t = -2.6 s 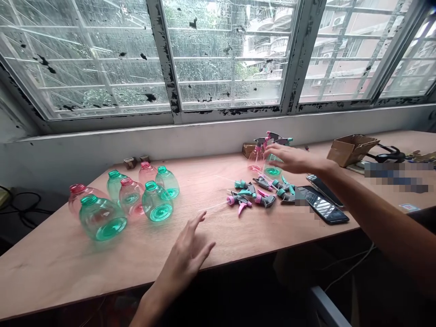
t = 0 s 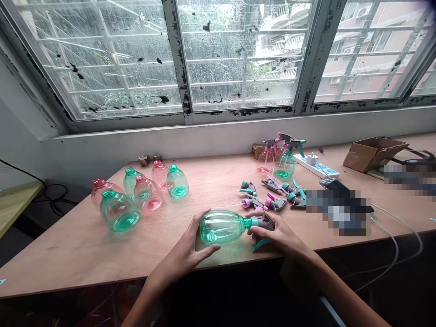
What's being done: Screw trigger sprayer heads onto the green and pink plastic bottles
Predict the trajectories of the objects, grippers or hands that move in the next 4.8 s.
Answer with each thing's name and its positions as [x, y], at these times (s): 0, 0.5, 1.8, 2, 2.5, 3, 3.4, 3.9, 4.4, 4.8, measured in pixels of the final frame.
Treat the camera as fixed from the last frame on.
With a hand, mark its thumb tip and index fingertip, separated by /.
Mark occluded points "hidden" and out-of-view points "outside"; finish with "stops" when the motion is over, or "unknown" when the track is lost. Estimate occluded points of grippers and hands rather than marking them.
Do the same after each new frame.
green plastic bottle: [223, 227] [223, 230] [226, 232] [227, 233] [227, 234] [226, 236] [227, 237] [227, 236] stops
left hand: [217, 246]/[212, 210] [212, 236]/[207, 209] [211, 234]/[209, 212] [218, 248]/[209, 211] [218, 250]/[207, 211] [215, 244]/[206, 209] [218, 254]/[207, 210] [217, 252]/[208, 211] [220, 259]/[211, 213] [218, 255]/[207, 211]

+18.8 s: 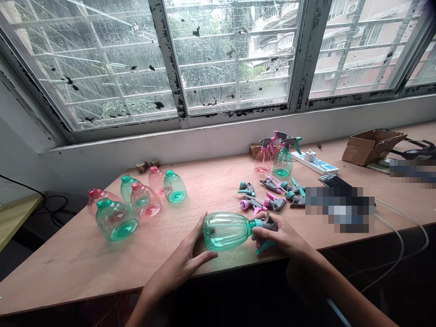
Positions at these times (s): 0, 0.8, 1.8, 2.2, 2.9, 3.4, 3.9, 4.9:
left hand: [214, 250]/[205, 213] [215, 251]/[204, 212] [214, 251]/[205, 212] [214, 249]/[204, 212] [214, 250]/[205, 212] [214, 254]/[206, 214] [213, 255]/[207, 215] [217, 258]/[211, 218]

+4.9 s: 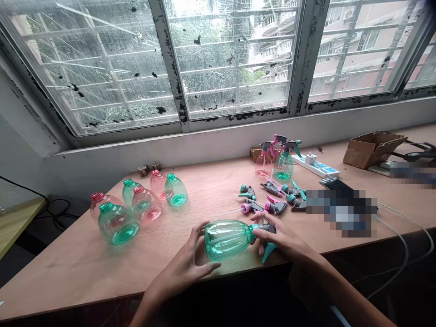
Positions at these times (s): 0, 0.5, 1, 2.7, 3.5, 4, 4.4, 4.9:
green plastic bottle: [228, 240] [233, 233] [254, 157] [243, 167] stops
teal and gray trigger sprayer head: [267, 232] [272, 216] [273, 139] [246, 148] stops
green plastic bottle: [119, 224] [119, 224] [119, 224] hidden [205, 233] [208, 229] [209, 230] [215, 231]
teal and gray trigger sprayer head: [248, 192] [248, 192] [248, 192] [248, 192] [248, 192] [248, 192] [245, 193] [272, 212]
left hand: [218, 262]/[212, 222] [219, 273]/[209, 220] [215, 260]/[210, 220] unknown
right hand: [255, 230]/[252, 223] [264, 215]/[264, 213] [264, 142]/[267, 133] [246, 154]/[243, 143] [262, 196]/[260, 205] [238, 183]/[239, 179] [238, 184]/[242, 184] [267, 202]/[265, 198]

